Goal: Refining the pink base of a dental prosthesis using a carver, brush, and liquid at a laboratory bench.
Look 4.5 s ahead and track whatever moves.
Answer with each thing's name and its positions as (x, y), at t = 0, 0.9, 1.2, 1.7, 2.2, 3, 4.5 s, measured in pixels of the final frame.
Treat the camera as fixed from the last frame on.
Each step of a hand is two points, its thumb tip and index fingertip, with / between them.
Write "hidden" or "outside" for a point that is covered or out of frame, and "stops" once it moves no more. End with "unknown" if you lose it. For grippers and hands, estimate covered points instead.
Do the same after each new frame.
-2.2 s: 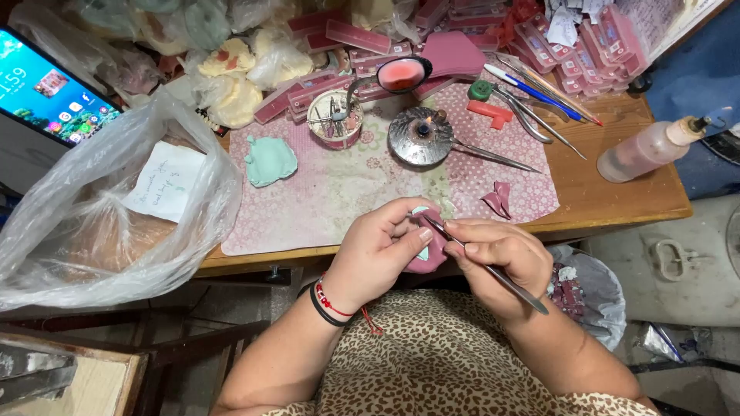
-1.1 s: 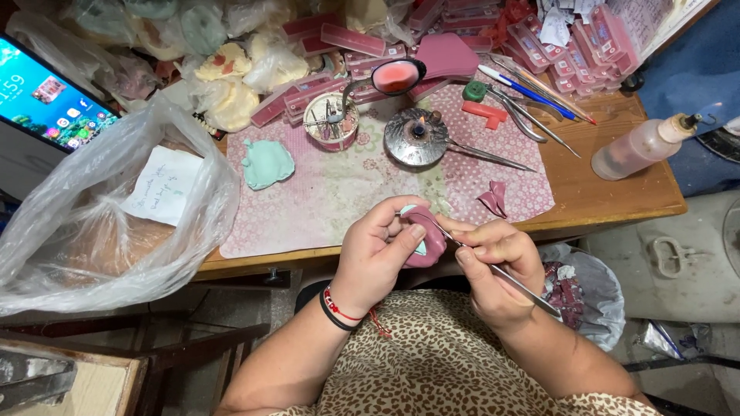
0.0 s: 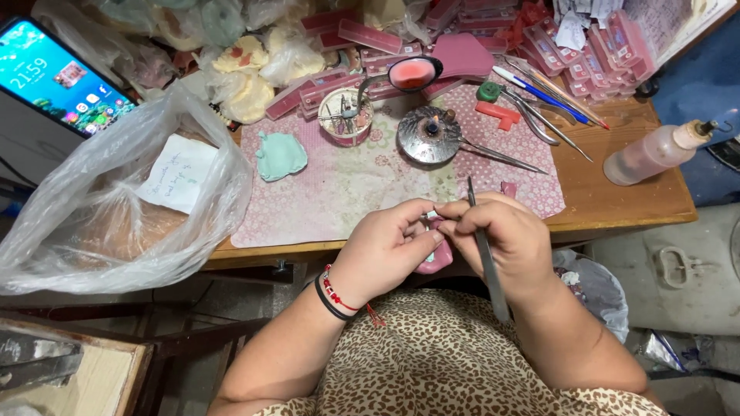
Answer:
mint dental cast with pink wax rim: (435, 247) (428, 228) (418, 227) (436, 214) (427, 204) (420, 196) (430, 218)
flat metal carving knife: (487, 254) (546, 265) (647, 268) (718, 287) (644, 210) (523, 278) (584, 269)
plastic alcohol torch bottle: (652, 153) (652, 153) (652, 153) (652, 153) (644, 156) (479, 238) (667, 148)
thin pink wax strip: (437, 218) (472, 229) (575, 218) hidden hidden hidden hidden
left hand: (435, 238)/(445, 218) (428, 215)/(435, 196) (418, 218)/(425, 197) (438, 224)/(435, 184) (430, 218)/(426, 174) (430, 210)/(416, 162) (435, 228)/(426, 195)
right hand: (440, 223)/(458, 230) (489, 226)/(538, 240) (597, 221)/(646, 236) (696, 230)/(723, 253) (613, 167)/(671, 179) (461, 262)/(515, 261) (557, 248)/(547, 233)

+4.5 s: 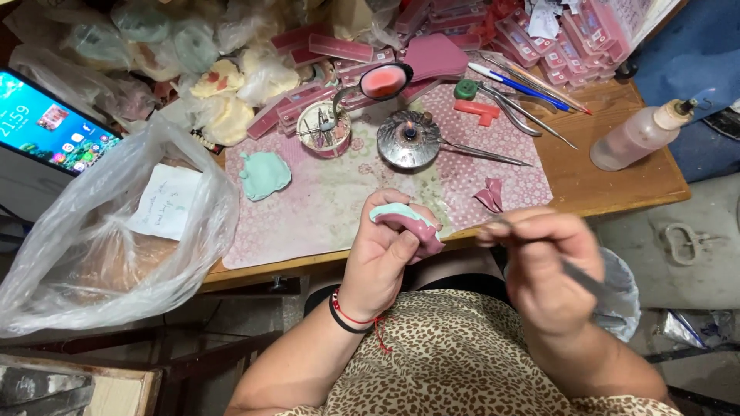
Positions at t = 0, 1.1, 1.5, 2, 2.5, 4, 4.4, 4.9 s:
mint dental cast with pink wax rim: (408, 226) (397, 234) (397, 239) (393, 239) (388, 236) (424, 255) (410, 241) (404, 238)
flat metal carving knife: (561, 266) (490, 279) (494, 283) (489, 295) (475, 297) (551, 258) (683, 271) (635, 183)
left hand: (412, 236)/(404, 203) (408, 239)/(395, 213) (403, 244)/(391, 219) (397, 244)/(387, 219) (391, 240)/(384, 216) (429, 264)/(433, 235) (421, 260)/(409, 212) (406, 237)/(398, 212)
right hand: (533, 248)/(522, 232) (433, 256)/(454, 266) (437, 262)/(455, 271) (439, 269)/(458, 277) (430, 263)/(443, 273) (508, 228)/(538, 232) (655, 245)/(689, 244) (596, 149)/(658, 153)

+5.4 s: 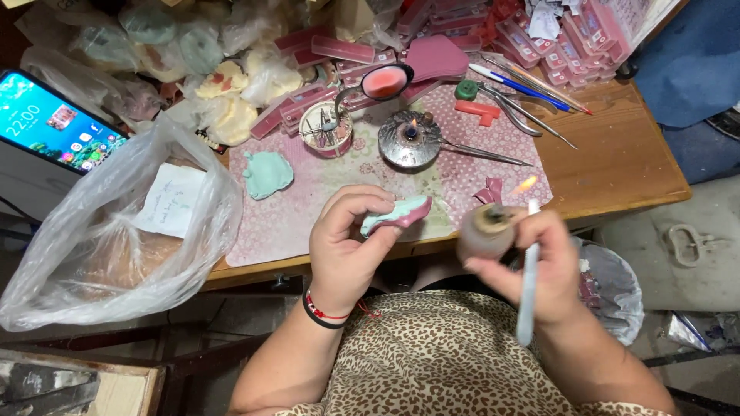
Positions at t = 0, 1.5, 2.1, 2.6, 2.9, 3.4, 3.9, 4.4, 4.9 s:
mint dental cast with pink wax rim: (399, 215) (403, 211) (425, 240) (423, 249) (414, 250) (417, 256) (417, 257) (422, 261) (427, 259)
flat metal carving knife: (530, 272) (567, 260) (647, 182) (565, 266) (519, 272) (509, 291) (513, 281) (520, 281) (522, 292)
plastic alcohol torch bottle: (486, 235) (532, 213) (638, 134) (633, 137) stops
left hand: (404, 222)/(388, 207) (387, 216)/(374, 202) (425, 246)/(419, 225) (437, 261)/(426, 240) (437, 258)/(424, 238) (433, 259)/(427, 246) (442, 267)/(431, 247) (450, 277)/(436, 250) (444, 272)/(430, 245)
right hand: (465, 260)/(520, 248) (512, 238)/(566, 228) (614, 149)/(672, 151) (523, 250)/(519, 236) (469, 266)/(464, 252) (442, 279)/(463, 282) (446, 272)/(467, 276) (460, 275)/(481, 278) (463, 277)/(483, 285)

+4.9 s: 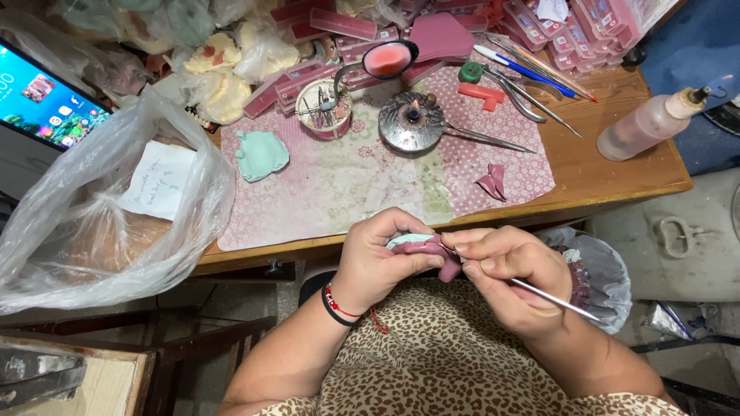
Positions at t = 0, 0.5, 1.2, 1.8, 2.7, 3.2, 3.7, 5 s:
mint dental cast with pink wax rim: (425, 250) (429, 249) (423, 248) (425, 243) (418, 248) (418, 237) (413, 224) (417, 208)
flat metal carving knife: (524, 284) (534, 285) (518, 281) (534, 285) (515, 291) (626, 259) (645, 180) (631, 205)
plastic alcohol torch bottle: (645, 126) (645, 126) (645, 126) (645, 126) (645, 126) (645, 126) (632, 128) (636, 155)
left hand: (443, 263)/(429, 235) (443, 259)/(425, 230) (438, 257)/(422, 232) (442, 250)/(423, 229) (435, 253)/(426, 236) (421, 239)/(401, 229) (403, 224)/(399, 214) (412, 214)/(397, 210)
right hand: (463, 268)/(484, 276) (471, 270)/(495, 274) (455, 267)/(478, 272) (478, 268)/(499, 271) (464, 269)/(479, 274) (596, 205)/(588, 195) (622, 138)/(673, 153) (595, 166)/(660, 176)

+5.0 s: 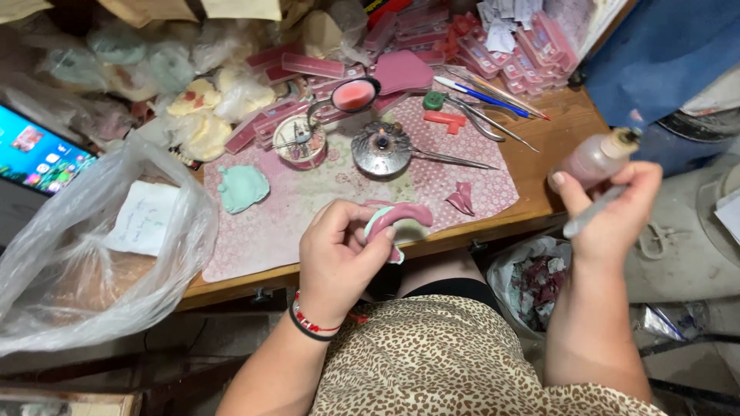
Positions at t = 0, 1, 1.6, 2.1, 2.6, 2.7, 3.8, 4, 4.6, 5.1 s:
mint dental cast with pink wax rim: (395, 224) (387, 201) (391, 222) (399, 235) stops
flat metal carving knife: (595, 208) (472, 257) (599, 200) (624, 179) (532, 252) (522, 256) (477, 269) (475, 265) (483, 270) (480, 282)
plastic alcohol torch bottle: (592, 162) (440, 224) (598, 152) (604, 139) (598, 138) stops
left hand: (391, 229)/(377, 227) (379, 205)/(368, 210) (391, 225)/(398, 210) (419, 236)/(412, 224) (418, 240)/(404, 228) stops
right hand: (560, 174)/(617, 179) (424, 243)/(475, 245) (567, 163)/(627, 174) (598, 150)/(643, 155) (502, 234)/(505, 221) (485, 240)/(490, 224) (429, 253)/(449, 262) (427, 252)/(447, 260) (433, 254)/(452, 263) (431, 256)/(445, 266)

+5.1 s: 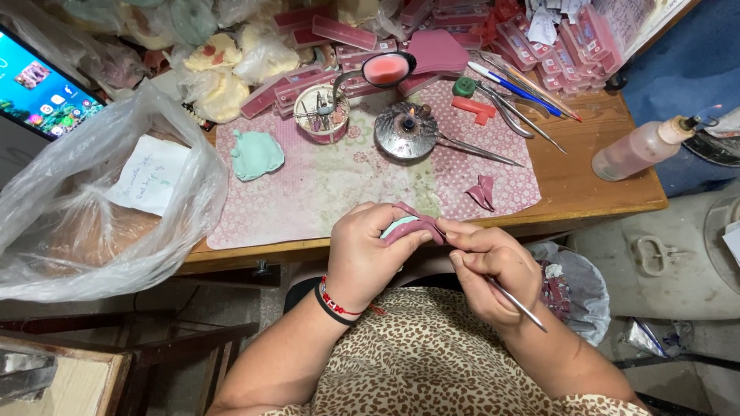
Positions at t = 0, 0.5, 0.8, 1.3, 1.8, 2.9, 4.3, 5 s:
mint dental cast with pink wax rim: (412, 229) (418, 228) (424, 232) (430, 230) (434, 235) (444, 241) (439, 254) (438, 252)
flat metal carving knife: (495, 284) (508, 280) (678, 276) (621, 219) (513, 260) (640, 187) (502, 275) (493, 273)
plastic alcohol torch bottle: (639, 149) (639, 149) (639, 149) (619, 163) (470, 229) (621, 145) (611, 143) (611, 143)
left hand: (433, 233)/(420, 221) (437, 231)/(424, 218) (428, 229)/(424, 225) (422, 218)/(407, 180) (424, 214)/(402, 170) (438, 225)/(440, 205) (439, 223)/(437, 210) (433, 224)/(431, 211)
right hand: (446, 252)/(460, 263) (460, 252)/(473, 263) (703, 229)/(696, 208) (590, 174)/(645, 187) (464, 247)/(507, 252) (602, 154)/(659, 158) (454, 251)/(483, 261) (460, 254)/(480, 261)

